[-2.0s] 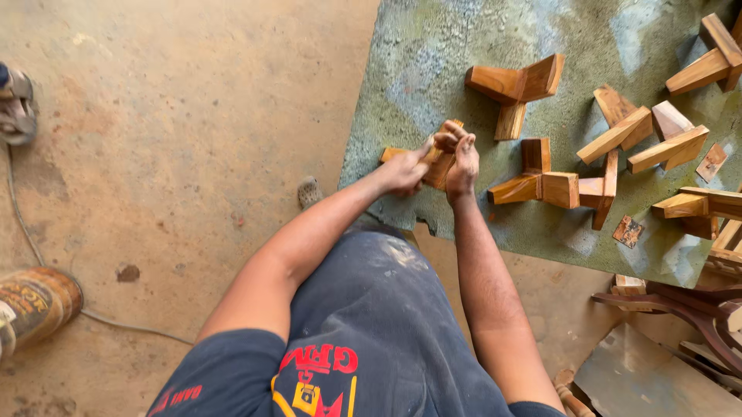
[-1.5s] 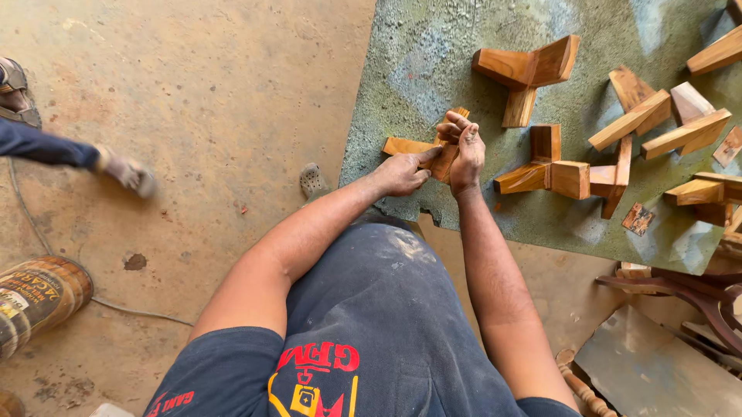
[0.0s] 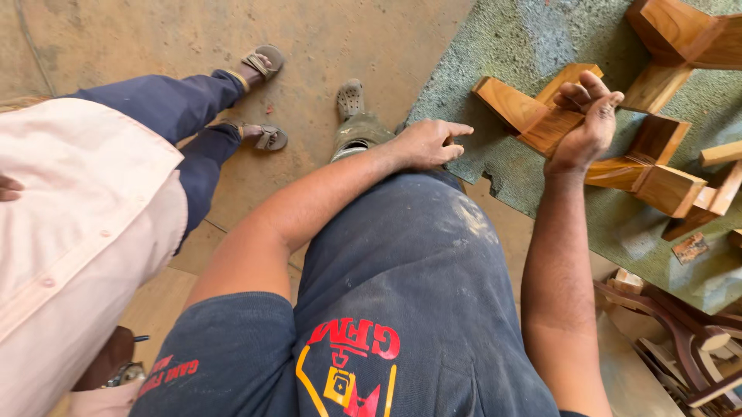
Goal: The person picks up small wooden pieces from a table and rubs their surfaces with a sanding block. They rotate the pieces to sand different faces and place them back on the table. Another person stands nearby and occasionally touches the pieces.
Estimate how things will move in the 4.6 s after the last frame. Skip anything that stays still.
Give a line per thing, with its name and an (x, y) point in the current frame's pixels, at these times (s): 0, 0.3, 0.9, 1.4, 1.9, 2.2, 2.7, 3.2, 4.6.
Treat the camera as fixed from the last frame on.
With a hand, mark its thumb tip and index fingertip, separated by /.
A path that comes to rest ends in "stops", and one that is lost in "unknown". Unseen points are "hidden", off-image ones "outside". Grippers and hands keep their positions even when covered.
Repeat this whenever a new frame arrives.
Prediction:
three-armed wooden furniture leg: (545, 118) (544, 120) (544, 120) (543, 120) (543, 120) (543, 120) (542, 119) (544, 116) (524, 109)
left hand: (459, 152)/(470, 128) (445, 146)/(453, 121) (440, 145)/(448, 121) (441, 145)/(449, 122) (440, 145)/(447, 123) (440, 145)/(447, 123) (441, 144)/(447, 125) (443, 143)/(449, 124) (452, 146)/(465, 129)
right hand: (623, 96)/(586, 77) (625, 97)/(590, 77) (626, 97)/(590, 78) (624, 98)/(587, 79) (624, 98)/(587, 79) (624, 98)/(587, 79) (624, 98)/(587, 79) (624, 97)/(587, 79) (585, 80)/(566, 59)

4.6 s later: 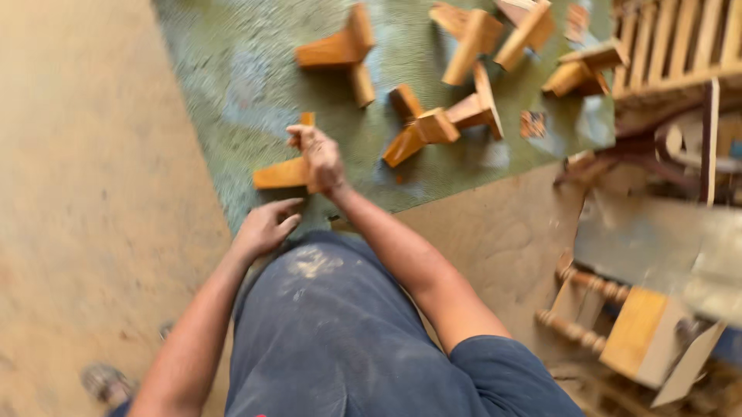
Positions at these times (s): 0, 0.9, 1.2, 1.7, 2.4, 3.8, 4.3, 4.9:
three-armed wooden furniture leg: (296, 168) (303, 164) (303, 164) (303, 164) (303, 164) (303, 164) (317, 170) (317, 160)
small square scraper card smeared with orange putty: (533, 124) (533, 124) (526, 128) (528, 132) (493, 155) (357, 189) stops
left hand: (296, 220)/(298, 200) (357, 201)/(350, 183) (379, 193)/(372, 176) (456, 164)/(454, 139) (464, 183)/(468, 152) (287, 222)/(285, 216) (293, 215)/(289, 209) (329, 196)/(317, 161)
right hand: (305, 125)/(288, 122) (510, 149)/(532, 114) (513, 148)/(522, 121) (510, 144)/(507, 137) (487, 156)/(471, 148) (329, 195)/(347, 134) (324, 113)/(312, 115) (325, 110)/(316, 115)

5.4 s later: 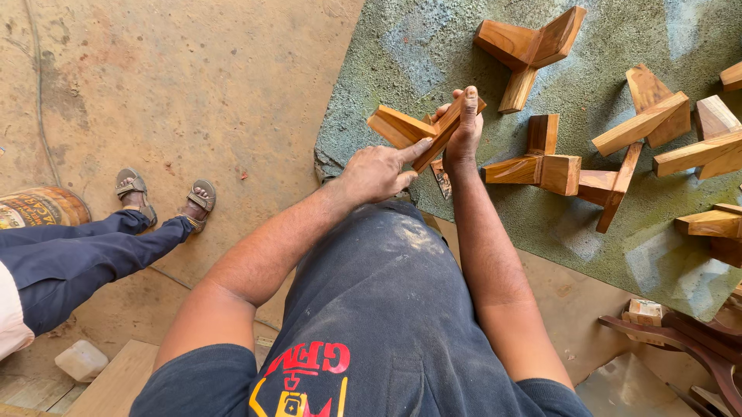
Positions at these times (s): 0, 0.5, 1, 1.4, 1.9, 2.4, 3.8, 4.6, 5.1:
three-armed wooden furniture leg: (427, 134) (428, 130) (429, 133) (424, 132) (434, 129) (413, 98) (420, 90) stops
left hand: (415, 181)/(429, 139) (419, 166)/(427, 131) (406, 184)/(416, 157) (402, 185)/(414, 155) (388, 186)/(390, 164) (395, 170)/(395, 146) (65, 88)/outside (264, 96)/(274, 113) (294, 111)/(301, 126)
right hand: (473, 95)/(455, 96) (471, 88)/(454, 91) (475, 86)/(458, 92) (471, 83)/(456, 89) (492, 86)/(473, 88) (444, 71)/(426, 78) (437, 92)/(438, 96) (433, 94)/(431, 100) (417, 98)/(428, 101)

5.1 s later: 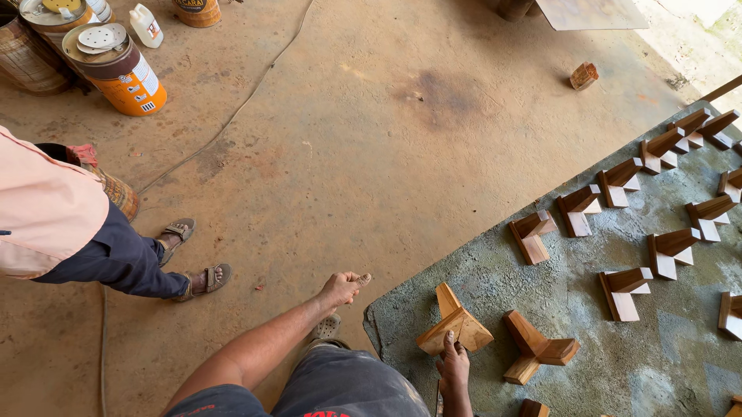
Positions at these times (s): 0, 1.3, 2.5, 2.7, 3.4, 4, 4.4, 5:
three-armed wooden furniture leg: (453, 323) (437, 342) (430, 353) (439, 355) (433, 358) (434, 357) (434, 355) (441, 344)
left hand: (372, 275)/(364, 286) (420, 325)/(434, 318) (397, 324)/(408, 314) (414, 333)/(425, 317) (439, 366)/(457, 340) (419, 377)/(442, 357) (436, 360)/(455, 338) (415, 349)/(424, 333)
right hand: (450, 326)/(451, 335) (423, 353)/(431, 356) (459, 344)/(434, 346) (470, 349)/(434, 348) (464, 353)/(428, 337) (461, 351)/(437, 344) (464, 349)/(437, 339) (458, 354)/(439, 349)

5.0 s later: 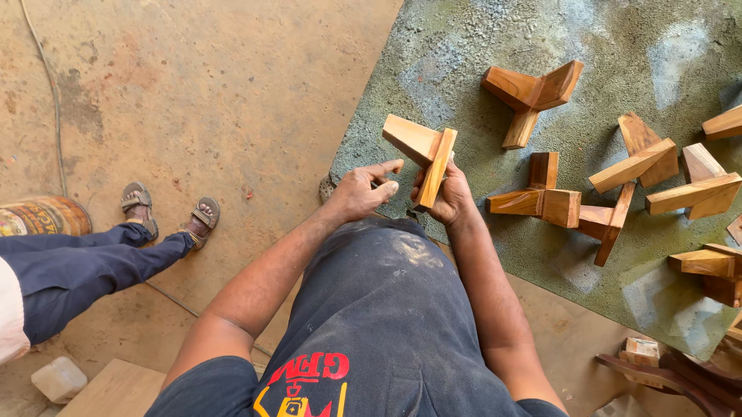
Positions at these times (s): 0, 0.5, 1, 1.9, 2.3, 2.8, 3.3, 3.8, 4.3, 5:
three-armed wooden furniture leg: (428, 154) (429, 164) (428, 163) (411, 166) (412, 167) (417, 168) (426, 159) stops
left hand: (397, 187)/(401, 162) (397, 172)/(396, 139) (406, 181)/(409, 176) (413, 219)/(425, 207) (413, 203)/(429, 182) (415, 215)/(431, 201) (426, 196)/(437, 176) (418, 184)/(425, 157) (413, 179)/(417, 152) (411, 175)/(414, 151)
right hand: (449, 152)/(427, 160) (452, 159)/(428, 171) (450, 158)/(422, 164) (441, 163)/(411, 172) (439, 164)/(407, 170) (433, 166)/(411, 166) (448, 157)/(420, 159) (448, 156)/(425, 162) stops

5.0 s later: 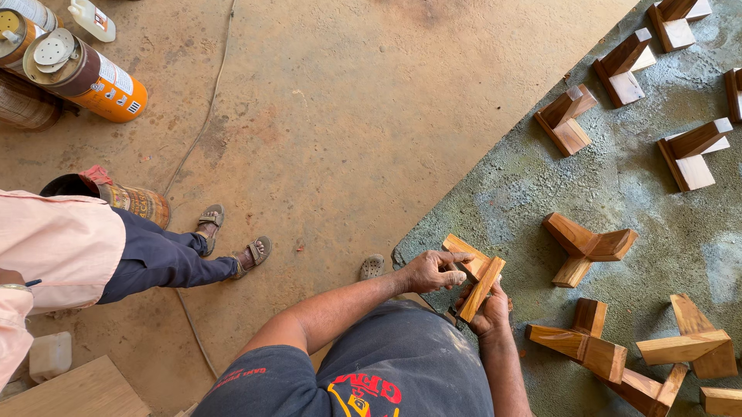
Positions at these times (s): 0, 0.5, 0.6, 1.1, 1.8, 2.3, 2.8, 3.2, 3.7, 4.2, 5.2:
three-armed wooden furniture leg: (478, 273) (477, 270) (474, 273) (470, 277) (474, 269) (466, 269) (468, 273) (478, 271) (452, 247) (465, 250) (447, 254)
left hand: (464, 275)/(471, 256) (464, 278)/(474, 263) (459, 287)/(471, 273) (448, 312)/(465, 308) (445, 322)/(467, 317) (443, 316)/(461, 309) (428, 275)/(438, 266) (416, 242)/(420, 231) (416, 235)/(419, 224) (431, 263)/(436, 245) (429, 248)/(433, 233)
right hand: (498, 278)/(475, 274) (497, 271)/(468, 267) (496, 275)/(467, 267) (491, 278)/(469, 276) (496, 278)/(469, 275) (490, 275)/(464, 278) (498, 276)/(471, 272) (532, 288)/(513, 268) (456, 270)/(448, 261) (453, 281)/(475, 251) (417, 305)/(413, 288)

